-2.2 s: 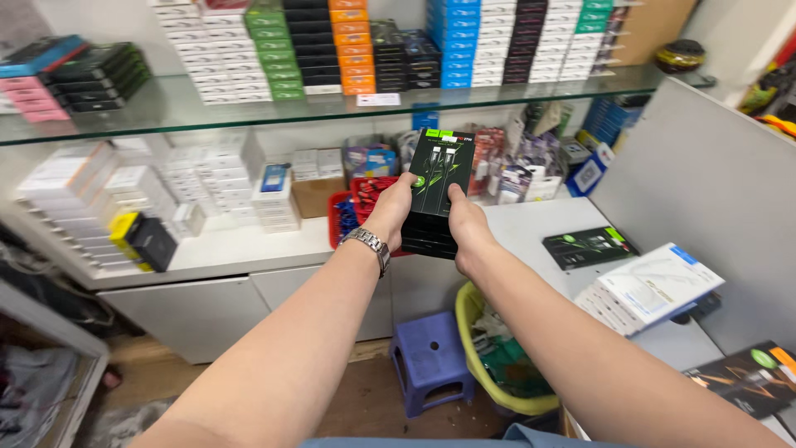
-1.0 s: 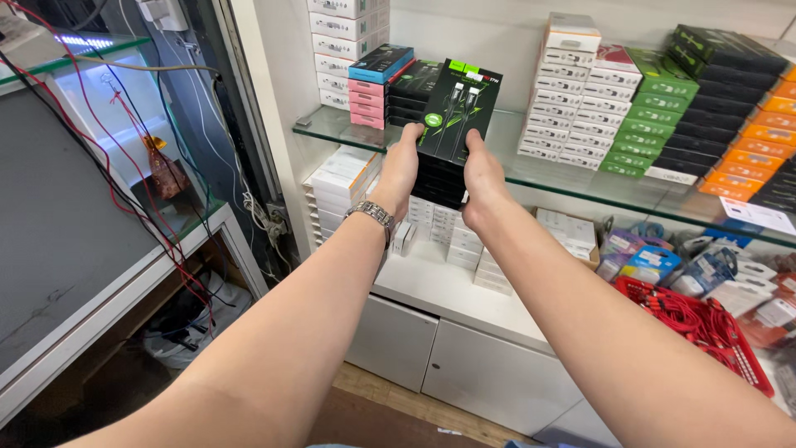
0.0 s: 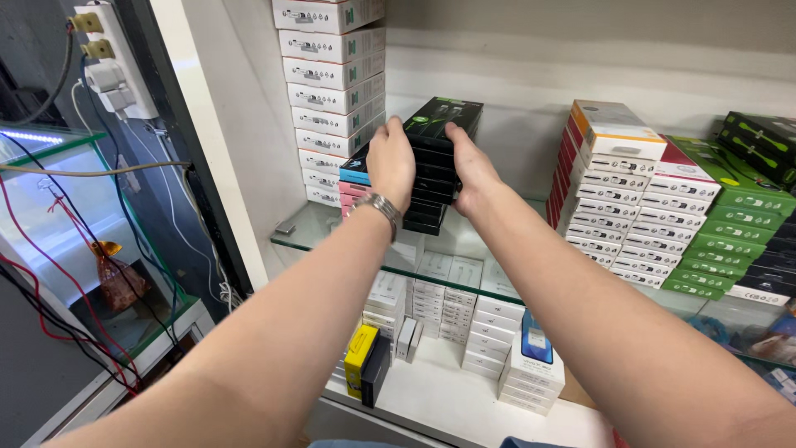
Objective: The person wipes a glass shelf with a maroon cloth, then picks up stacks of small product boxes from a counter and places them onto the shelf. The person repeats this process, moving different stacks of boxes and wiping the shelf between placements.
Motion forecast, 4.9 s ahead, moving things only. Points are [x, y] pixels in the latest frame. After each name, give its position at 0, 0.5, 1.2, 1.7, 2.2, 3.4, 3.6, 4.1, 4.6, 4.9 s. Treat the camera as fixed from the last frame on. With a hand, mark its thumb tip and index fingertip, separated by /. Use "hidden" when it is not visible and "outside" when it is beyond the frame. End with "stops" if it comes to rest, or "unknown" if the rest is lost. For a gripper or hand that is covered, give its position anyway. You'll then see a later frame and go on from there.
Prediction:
stack of black and green cable boxes: [435, 147] [427, 134] [418, 127] [417, 138] stops
left hand: [391, 121]/[399, 132] [408, 168]/[424, 185] [421, 181]/[435, 198] [487, 242]/[485, 246] [669, 365]/[669, 369] outside outside outside outside outside
right hand: [449, 121]/[434, 140] [445, 110]/[415, 133] [458, 123]/[446, 141] [502, 230]/[500, 230] [717, 368]/[703, 357] outside outside outside outside outside

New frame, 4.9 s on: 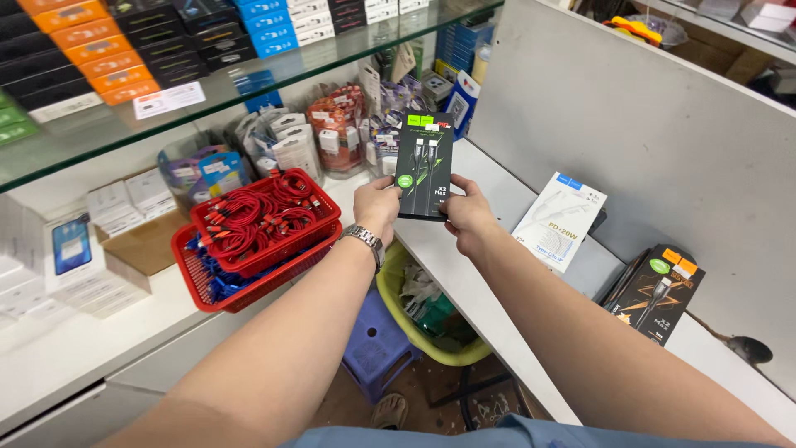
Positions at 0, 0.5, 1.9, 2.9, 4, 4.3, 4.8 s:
black and green cable box: [424, 165] [298, 188] outside outside outside outside outside
left hand: [399, 190]/[393, 177] [283, 223]/[274, 206] outside outside outside outside outside
right hand: [444, 208]/[450, 178] [339, 225]/[337, 186] outside outside outside outside outside

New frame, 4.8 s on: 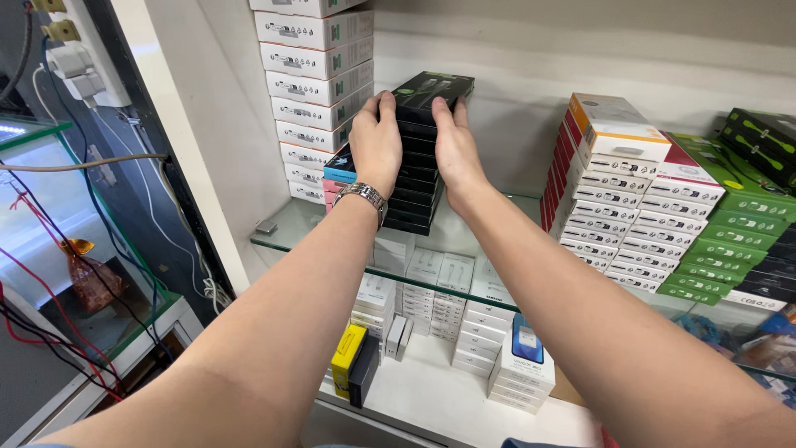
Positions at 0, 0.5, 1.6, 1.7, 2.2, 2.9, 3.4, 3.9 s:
stack of black and green cable boxes: [419, 147] [428, 147] [400, 126] stops
left hand: [385, 94]/[384, 99] [392, 95]/[375, 90] [598, 307]/[603, 310] [651, 352]/[656, 356] outside unknown
right hand: [440, 97]/[454, 95] [454, 98]/[460, 99] [665, 306]/[616, 294] [734, 359]/[672, 337] outside unknown

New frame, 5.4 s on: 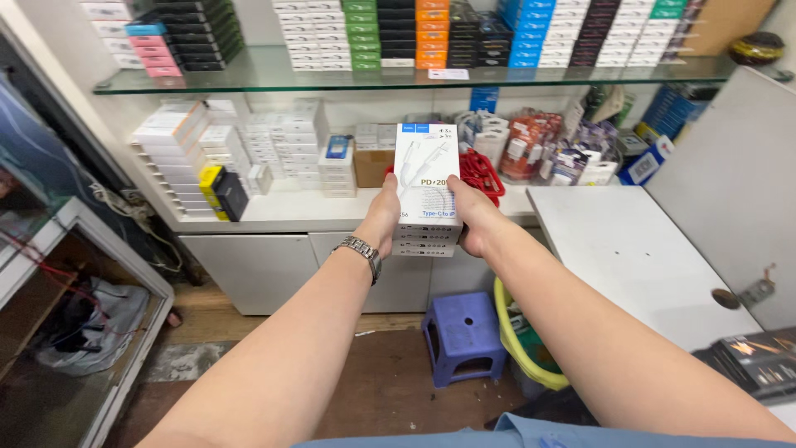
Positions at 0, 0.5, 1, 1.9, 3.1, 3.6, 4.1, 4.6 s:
stack of white and blue cable boxes: [428, 192] [284, 127] [235, 54] [242, 44] stops
white and blue PD 20W cable box: [428, 174] [263, 106] [211, 30] [216, 11] [206, 5] [196, 1] stops
left hand: [391, 175]/[410, 187] [245, 115]/[277, 130] [201, 41]/[235, 60] [216, 26]/[241, 43] [236, 54]/[245, 53] [257, 64]/[265, 68] [247, 58]/[259, 62] [240, 51]/[235, 43]
right hand: [450, 177]/[434, 185] [302, 110]/[294, 124] [254, 44]/[250, 59] [257, 28]/[259, 46] [256, 21]/[254, 38] [284, 55]/[283, 63] [271, 44]/[269, 56] [251, 12]/[265, 19]

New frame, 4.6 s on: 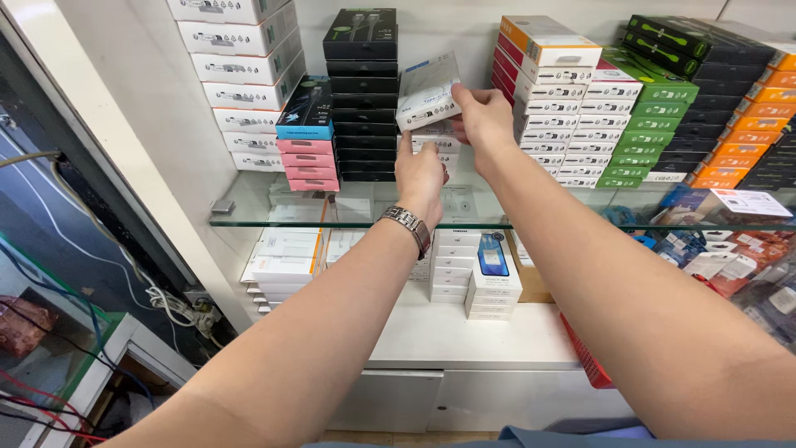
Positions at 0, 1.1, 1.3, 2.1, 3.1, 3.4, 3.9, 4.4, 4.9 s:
white and blue PD 20W cable box: [429, 91] outside outside outside hidden hidden outside outside outside
left hand: [433, 149]/[409, 129] [727, 319]/[664, 284] outside/[736, 306] outside outside outside outside outside outside
right hand: [459, 91]/[464, 97] [789, 342]/[749, 311] outside outside unknown

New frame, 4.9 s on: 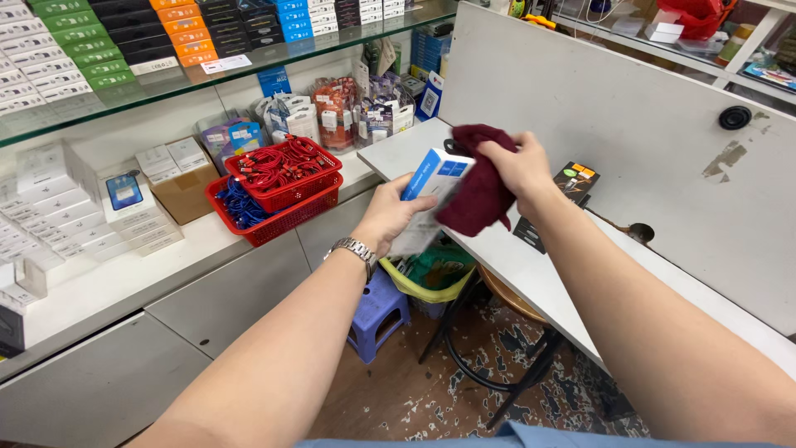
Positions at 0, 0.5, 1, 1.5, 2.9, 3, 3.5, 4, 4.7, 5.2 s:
white and blue PD 20W cable box: [427, 199] [445, 200] [519, 220] [471, 201] outside outside outside outside outside outside
maroon cloth: [479, 182] [496, 210] [597, 259] [590, 309] hidden hidden hidden hidden hidden hidden
left hand: [438, 199]/[436, 177] [436, 170]/[442, 172] [487, 186]/[496, 191] [447, 184]/[429, 189] outside outside outside outside outside outside
right hand: [480, 142]/[499, 140] [479, 204]/[501, 194] [578, 241]/[600, 238] [507, 201]/[491, 208] outside outside outside outside outside [2, 106]/[1, 112]

